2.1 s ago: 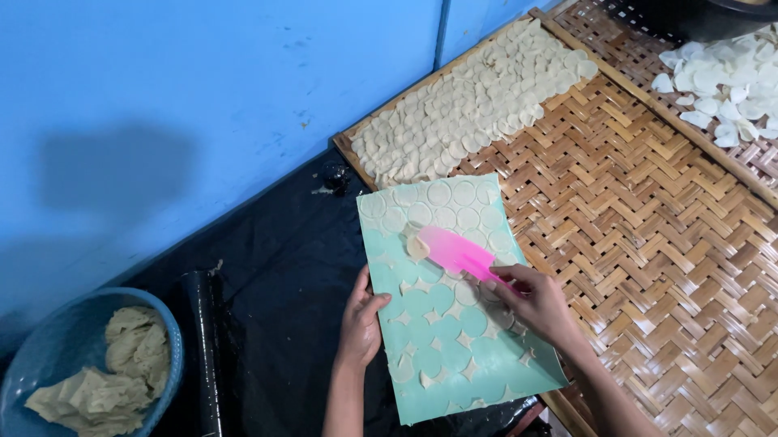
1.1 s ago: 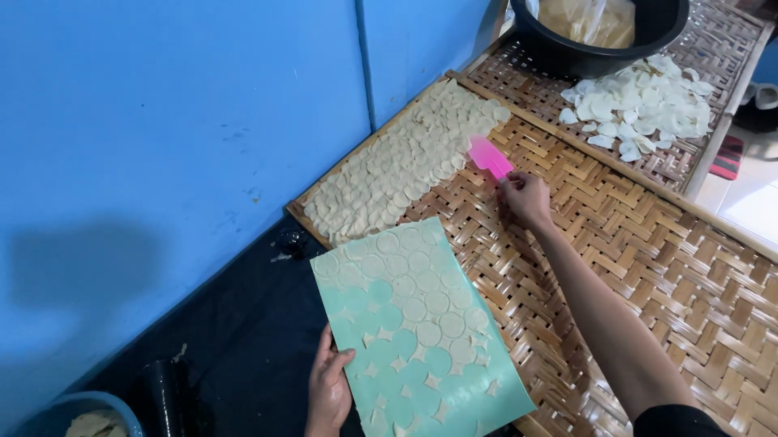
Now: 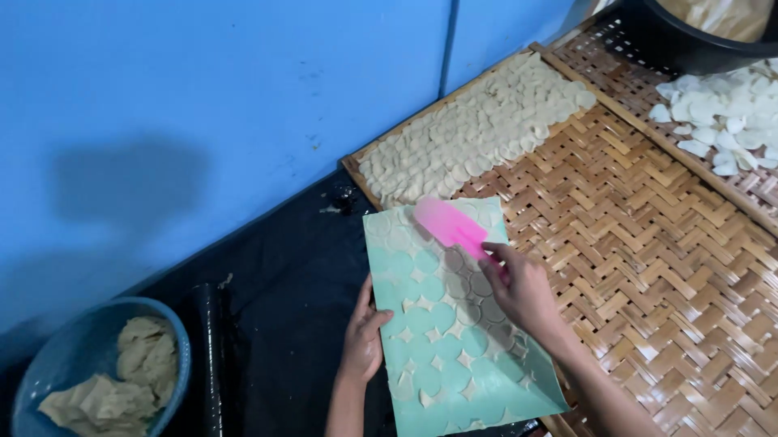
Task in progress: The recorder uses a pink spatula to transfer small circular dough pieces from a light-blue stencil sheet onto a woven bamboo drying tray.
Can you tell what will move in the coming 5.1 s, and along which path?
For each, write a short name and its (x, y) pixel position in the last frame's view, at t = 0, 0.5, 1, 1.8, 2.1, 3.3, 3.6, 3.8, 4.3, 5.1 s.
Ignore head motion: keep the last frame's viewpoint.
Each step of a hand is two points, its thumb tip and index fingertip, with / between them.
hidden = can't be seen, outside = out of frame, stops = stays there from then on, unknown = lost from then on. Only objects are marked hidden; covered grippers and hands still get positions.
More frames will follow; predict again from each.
pink spatula: (455, 228) (427, 235) (421, 236) (525, 179) (570, 146) (461, 225) (469, 244) (470, 245) (460, 250) (582, 167)
small dough disc: (382, 226) (382, 226) (386, 226) (498, 154) (548, 123) hidden hidden hidden hidden hidden
small dough disc: hidden hidden hidden (420, 235) (420, 235) (420, 235) (420, 235) (420, 235) (425, 233) (558, 143)
right hand: (484, 260)/(487, 244) (452, 272)/(456, 253) (445, 270)/(448, 255) (538, 211)/(545, 204) (576, 172)/(580, 173) (493, 259)/(495, 241) (495, 281)/(500, 265) (495, 282)/(500, 266) (486, 285)/(488, 269) (587, 198)/(591, 194)

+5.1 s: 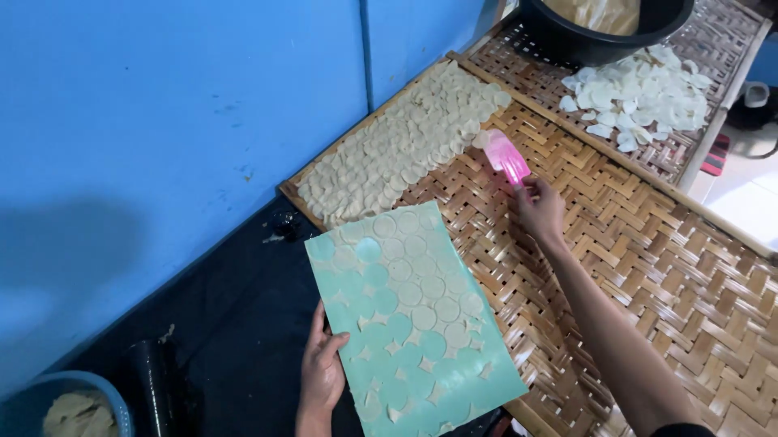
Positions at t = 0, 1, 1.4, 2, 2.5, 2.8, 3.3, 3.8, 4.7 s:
pink spatula: (507, 158) (499, 125) (412, 211) (396, 252) (391, 253) (386, 247) (386, 252) (378, 271) (509, 120)
small dough disc: (481, 140) (480, 118) hidden hidden hidden hidden hidden hidden hidden
small dough disc: (346, 259) (346, 259) (346, 259) (346, 259) (346, 259) (346, 255) (344, 261) (339, 274) (481, 107)
right hand: (516, 186)/(520, 181) (518, 159)/(520, 139) (446, 237)/(445, 224) (429, 279)/(429, 265) (429, 272)/(425, 259) (422, 261)/(419, 249) (424, 265)/(418, 260) (420, 289)/(412, 284) (520, 144)/(526, 142)

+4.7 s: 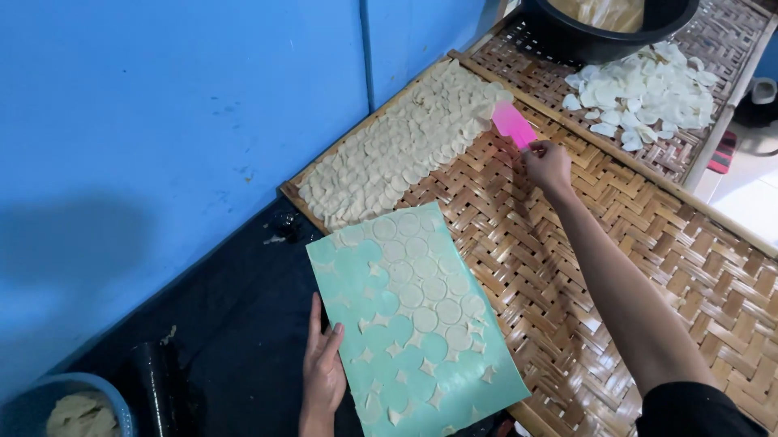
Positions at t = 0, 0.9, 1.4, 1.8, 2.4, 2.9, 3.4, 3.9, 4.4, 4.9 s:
pink spatula: (514, 126) (509, 119) (426, 234) (425, 240) (418, 239) (461, 192) (521, 129) (531, 130) (438, 188) (389, 241)
small dough disc: (384, 229) (384, 229) (384, 229) (384, 229) (380, 229) (432, 170) (495, 113) hidden hidden hidden
left hand: (338, 325)/(320, 297) (336, 322)/(338, 298) (331, 325)/(337, 303) (332, 324)/(338, 302) (336, 329)/(341, 306) (330, 327)/(337, 305) (332, 326)/(336, 304) (337, 325)/(340, 305) (330, 328)/(331, 301) (330, 330)/(330, 304)
right hand: (524, 150)/(531, 148) (525, 157)/(528, 141) (453, 264)/(458, 251) (452, 271)/(457, 259) (447, 272)/(449, 262) (482, 226)/(480, 223) (528, 153)/(532, 156) (542, 154)/(546, 152) (470, 214)/(470, 202) (420, 273)/(421, 256)

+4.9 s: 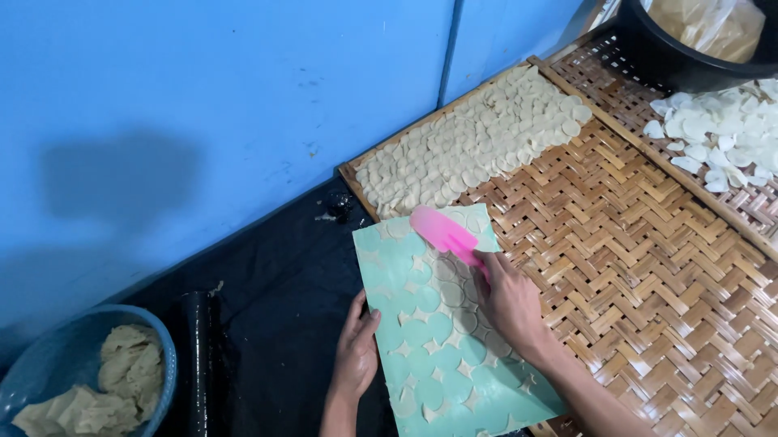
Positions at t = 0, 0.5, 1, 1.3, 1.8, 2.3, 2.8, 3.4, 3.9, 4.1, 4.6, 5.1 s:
pink spatula: (447, 235) (447, 237) (434, 239) (446, 233) (588, 166) (606, 138) (621, 134) (500, 235) (494, 241) (493, 237) (477, 240) (482, 237)
small dough disc: (397, 227) (397, 227) (396, 222) (412, 212) (564, 141) (581, 120) hidden hidden hidden hidden hidden hidden
left hand: (375, 310)/(377, 286) (381, 313)/(375, 285) (380, 310)/(377, 284) (379, 311)/(377, 285) (376, 309)/(375, 284) (375, 307)/(375, 282) (376, 307)/(374, 284) (376, 309)/(380, 286) (370, 306)/(375, 285) (365, 306)/(373, 286) stops
right hand: (473, 273)/(477, 257) (469, 272)/(472, 259) (463, 273)/(458, 267) (476, 265)/(468, 266) (592, 197)/(597, 196) (611, 162)/(616, 163) (626, 171)/(642, 152) (522, 272)/(528, 260) (515, 276)/(522, 264) (512, 271)/(519, 263) (503, 274)/(501, 265) (509, 271)/(500, 263)

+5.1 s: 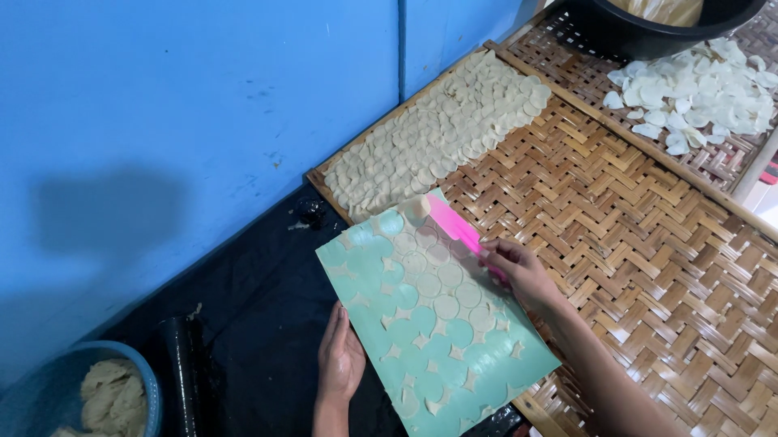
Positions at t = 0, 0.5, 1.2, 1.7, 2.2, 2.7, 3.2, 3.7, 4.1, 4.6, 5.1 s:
pink spatula: (456, 226) (563, 144) (584, 108) (538, 131) (465, 234) (467, 240) (459, 239) (548, 163) (588, 118) (591, 114) (494, 194)
small dough disc: (419, 208) (539, 121) (548, 97) (548, 97) (548, 97) (548, 97) (548, 97) (548, 97) hidden hidden hidden
small dough disc: hidden (425, 234) (425, 234) (425, 234) (425, 234) (425, 234) (421, 228) (523, 141) (564, 97) (567, 102) (556, 98)
right hand: (486, 256)/(478, 250) (572, 174)/(573, 173) (595, 132)/(601, 127) (559, 165)/(563, 156) (491, 265)/(497, 251) (494, 269)/(499, 257) (488, 272)/(486, 262) (561, 196)/(562, 190) (592, 147)/(598, 145) (608, 152)/(617, 129) (526, 224)/(528, 212)

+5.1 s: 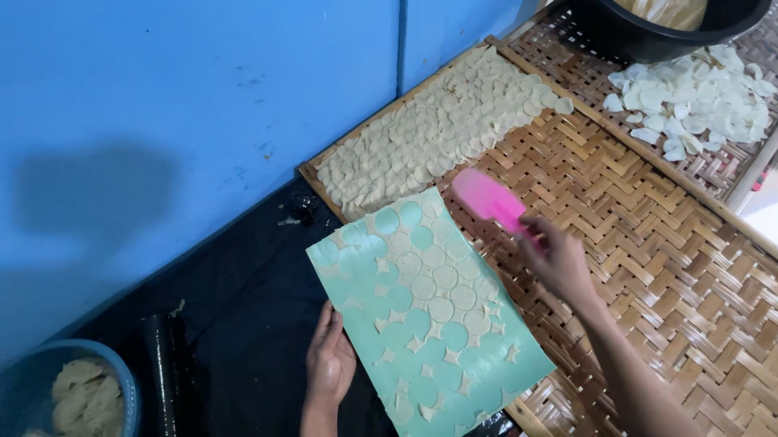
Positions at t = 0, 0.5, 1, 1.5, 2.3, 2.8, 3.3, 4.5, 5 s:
pink spatula: (491, 200) (487, 238) (479, 238) (472, 238) (481, 228) (550, 156) (575, 118) (479, 247) (480, 258)
small dough disc: (445, 231) (445, 231) (445, 231) (440, 228) (451, 209) (524, 138) (550, 100) (540, 104) (540, 104)
right hand: (523, 232)/(525, 219) (509, 271)/(516, 259) (505, 268)/(510, 257) (502, 268)/(503, 259) (515, 260)/(503, 257) (564, 191)/(560, 189) (581, 143)/(584, 145) (511, 275)/(514, 262) (511, 287)/(516, 273)

